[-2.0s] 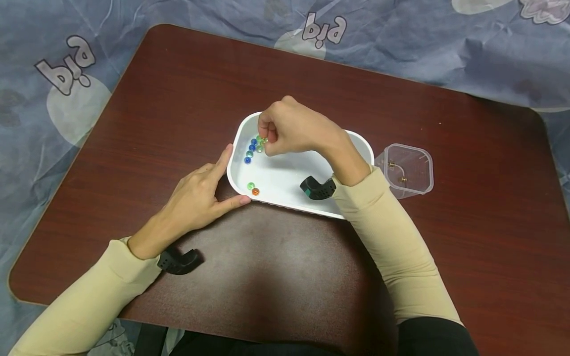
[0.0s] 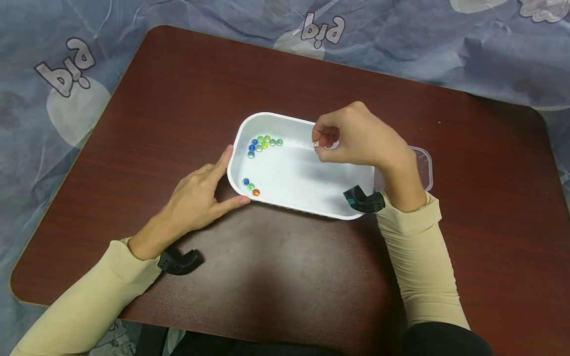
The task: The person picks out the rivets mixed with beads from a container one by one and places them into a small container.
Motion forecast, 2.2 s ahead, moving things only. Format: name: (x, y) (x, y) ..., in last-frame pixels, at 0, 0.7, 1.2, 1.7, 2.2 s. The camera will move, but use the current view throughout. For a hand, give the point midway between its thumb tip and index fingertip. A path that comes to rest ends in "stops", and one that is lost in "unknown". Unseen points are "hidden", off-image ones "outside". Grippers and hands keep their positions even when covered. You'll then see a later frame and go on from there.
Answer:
small brass rivet: (316, 144) (342, 141) (360, 138) (381, 138) hidden
right hand: (329, 145) (355, 142) (373, 142) (396, 141) unknown

